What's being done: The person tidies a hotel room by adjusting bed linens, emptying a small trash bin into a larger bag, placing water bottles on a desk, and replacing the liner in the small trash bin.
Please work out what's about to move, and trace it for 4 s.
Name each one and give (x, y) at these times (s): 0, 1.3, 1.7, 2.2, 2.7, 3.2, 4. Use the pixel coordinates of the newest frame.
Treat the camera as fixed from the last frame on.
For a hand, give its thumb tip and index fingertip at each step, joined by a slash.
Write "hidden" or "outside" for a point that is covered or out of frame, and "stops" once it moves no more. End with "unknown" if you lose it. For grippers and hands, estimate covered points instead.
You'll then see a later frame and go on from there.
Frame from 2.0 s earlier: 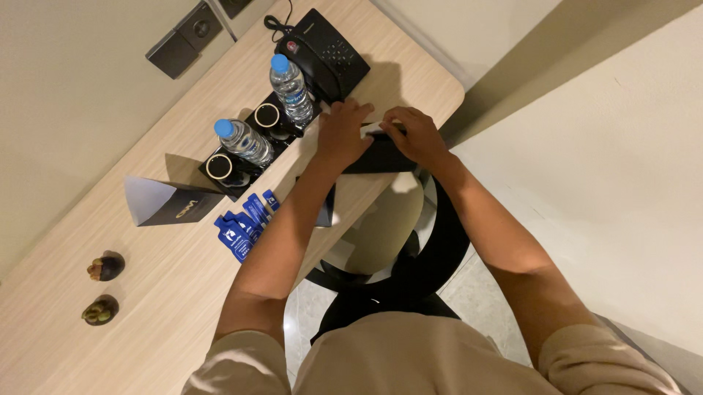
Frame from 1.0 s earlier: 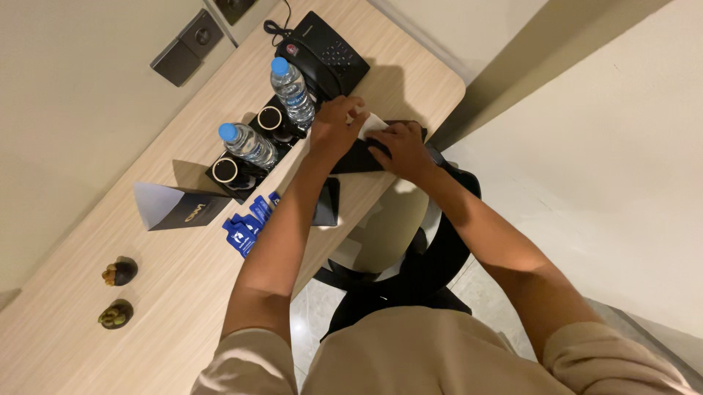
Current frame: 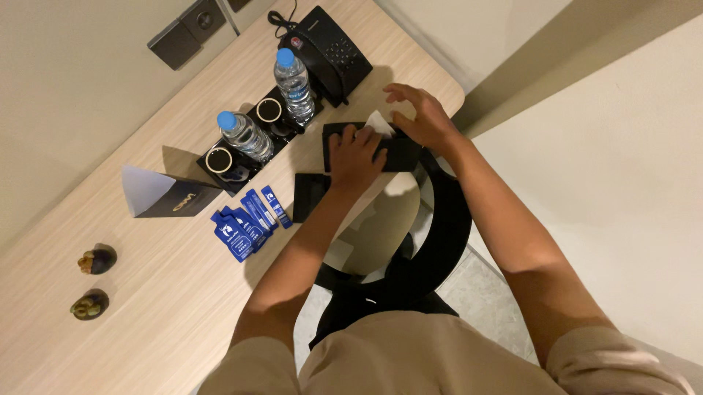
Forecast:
black tissue box with white tissue: (373, 146) (360, 6) (348, 47) hidden hidden hidden hidden
black plastic bin liner: (310, 194) (320, 187) (297, 282) outside outside outside outside
left hand: (383, 154)/(377, 136) (334, 200)/(317, 179) (286, 257)/(268, 248) outside outside outside outside
right hand: (395, 117)/(387, 97) (380, 15)/outside (317, 236)/(298, 204) outside outside outside outside

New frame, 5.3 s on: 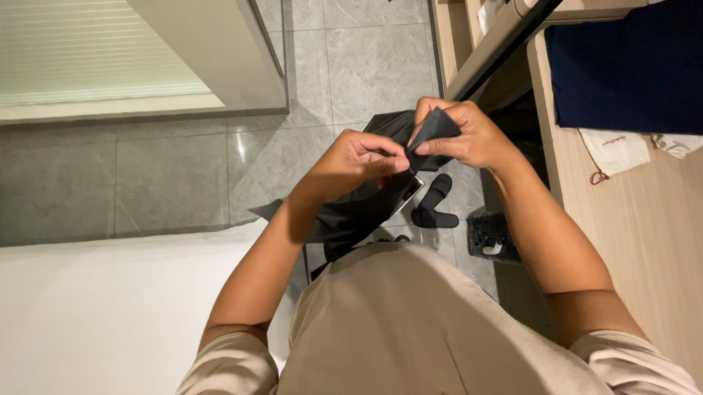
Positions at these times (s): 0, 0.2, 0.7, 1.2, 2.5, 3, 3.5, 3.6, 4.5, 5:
black plastic bin liner: (362, 197) (354, 198) (368, 204) (389, 191) (403, 199) (406, 205) (406, 197) (398, 194) (414, 120) (409, 41)
left hand: (402, 162)/(408, 164) (387, 156)/(389, 160) (415, 174)/(417, 166) (428, 172)/(425, 167) (431, 185)/(427, 176) (432, 183)/(428, 179) (413, 155)/(410, 155) (398, 147)/(398, 146) (338, 64)/(349, 51) (407, 12)/outside
right hand: (420, 153)/(420, 142) (417, 144)/(415, 143) (424, 146)/(428, 134) (421, 136)/(425, 129) (431, 126)/(428, 128) (421, 129)/(423, 130) (414, 118)/(427, 107) (410, 129)/(431, 106) (523, 152)/(524, 157) (458, 64)/(464, 32)

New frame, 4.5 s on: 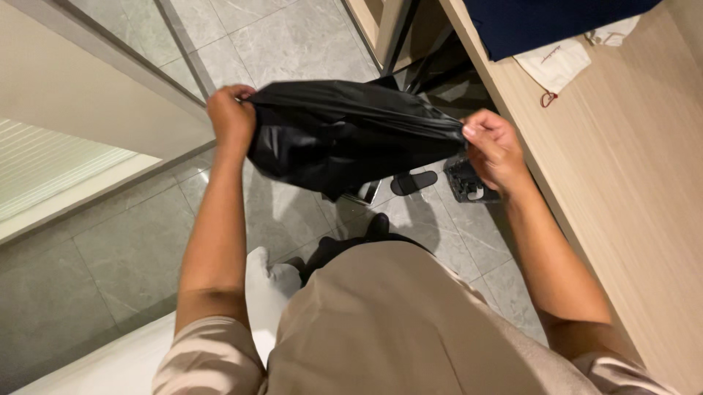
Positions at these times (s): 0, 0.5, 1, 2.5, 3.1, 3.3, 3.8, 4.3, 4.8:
black plastic bin liner: (346, 134) (306, 52) outside (356, 46) (377, 89) (388, 105) (391, 110) (389, 113) (387, 119)
left hand: (246, 102)/(251, 84) (288, 28)/(286, 7) outside (285, 19)/(310, 18) (369, 44)/(385, 41) (388, 64)/(389, 63) (389, 77)/(390, 65) (380, 80)/(395, 69) (375, 85)/(387, 80)
right hand: (465, 130)/(468, 134) (368, 51)/(360, 15) outside (346, 63)/(353, 57) (378, 94)/(383, 89) (374, 98)/(378, 94) (386, 112)/(388, 109) (383, 110)/(384, 108) (380, 115)/(380, 113)

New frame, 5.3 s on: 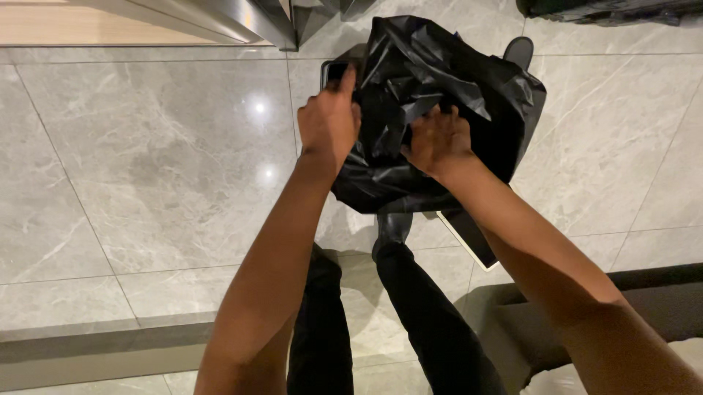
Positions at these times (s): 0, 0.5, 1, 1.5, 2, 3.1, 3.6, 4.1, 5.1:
black plastic bin liner: (426, 112) (399, 92) (412, 97) (399, 96) (362, 125) (379, 108) (381, 111) (372, 103) (382, 111)
left hand: (357, 106)/(350, 55) (347, 94)/(326, 34) (350, 111)/(373, 63) (340, 106)/(356, 67) (297, 105)/(292, 51) (317, 140)/(308, 137) (315, 151)/(295, 164) (314, 145)/(317, 145) (358, 50)/(355, 45)
right hand: (417, 129)/(412, 120) (395, 81)/(395, 80) (366, 137)/(359, 112) (392, 123)/(392, 93) (399, 116)/(394, 107) (450, 151)/(461, 129) (484, 133)/(486, 142) (441, 127)/(431, 125) (462, 74)/(453, 64)

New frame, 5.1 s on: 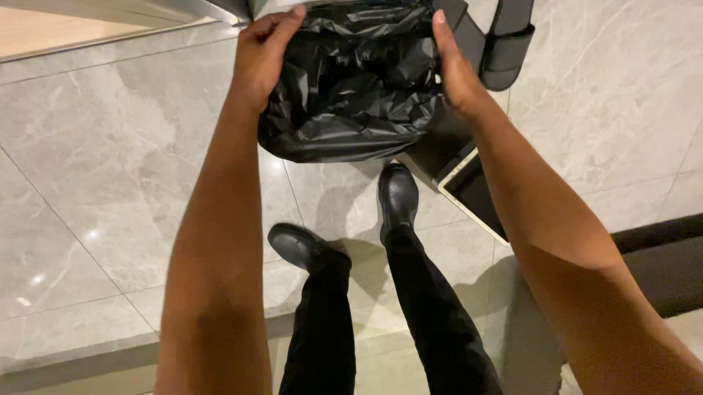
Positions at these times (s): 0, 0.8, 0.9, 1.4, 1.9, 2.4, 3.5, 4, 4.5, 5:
metal-rimmed trash bin shell: hidden (582, 280) (599, 296) (459, 191) (451, 158) (367, 101) (337, 82) (337, 82) (337, 82) (363, 83)
black slipper: (467, 35) (467, 35) (467, 35) (467, 35) (467, 35) (467, 35) (467, 35) (497, 60) (492, 184) (284, 166)
black slipper: (507, 42) (507, 42) (507, 42) (507, 42) (507, 42) (507, 42) (518, 37) (533, 116) (501, 252) (314, 231)
left hand: (300, 8)/(299, 3) (478, 308)/(469, 259) (457, 350)/(431, 281) (287, 214)/(236, 148) (291, 221)/(237, 155) (286, 148)/(261, 111) (494, 91)/(485, 48) (475, 80)/(470, 46) (439, 196)/(412, 146) (299, 174)/(252, 109)
right hand: (441, 18)/(431, 9) (600, 309)/(599, 303) (637, 315)/(632, 312) (561, 169)/(583, 170) (559, 160)/(577, 157) (446, 119)/(460, 95) (493, 76)/(505, 39) (519, 168)/(519, 156) (458, 289)/(463, 281) (421, 110)/(414, 111)

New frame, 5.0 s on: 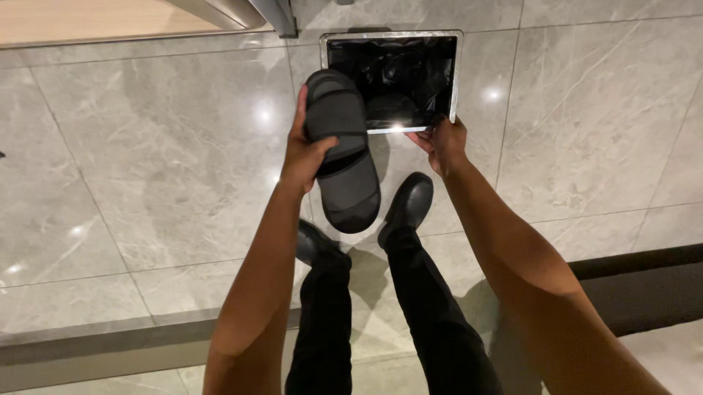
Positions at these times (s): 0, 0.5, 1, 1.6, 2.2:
black plastic bin liner: (395, 80) outside outside outside hidden
metal-rimmed trash bin shell: (392, 82) outside outside stops
black slipper: (337, 126) outside (387, 50) outside outside
black slipper: (349, 187) (484, 22) (459, 37) hidden outside
left hand: (337, 145)/(306, 88) (429, 30)/outside (379, 88)/(347, 23) (24, 254)/outside outside
right hand: (437, 110)/(430, 113) outside outside (136, 272)/(124, 219) (11, 180)/(26, 144)

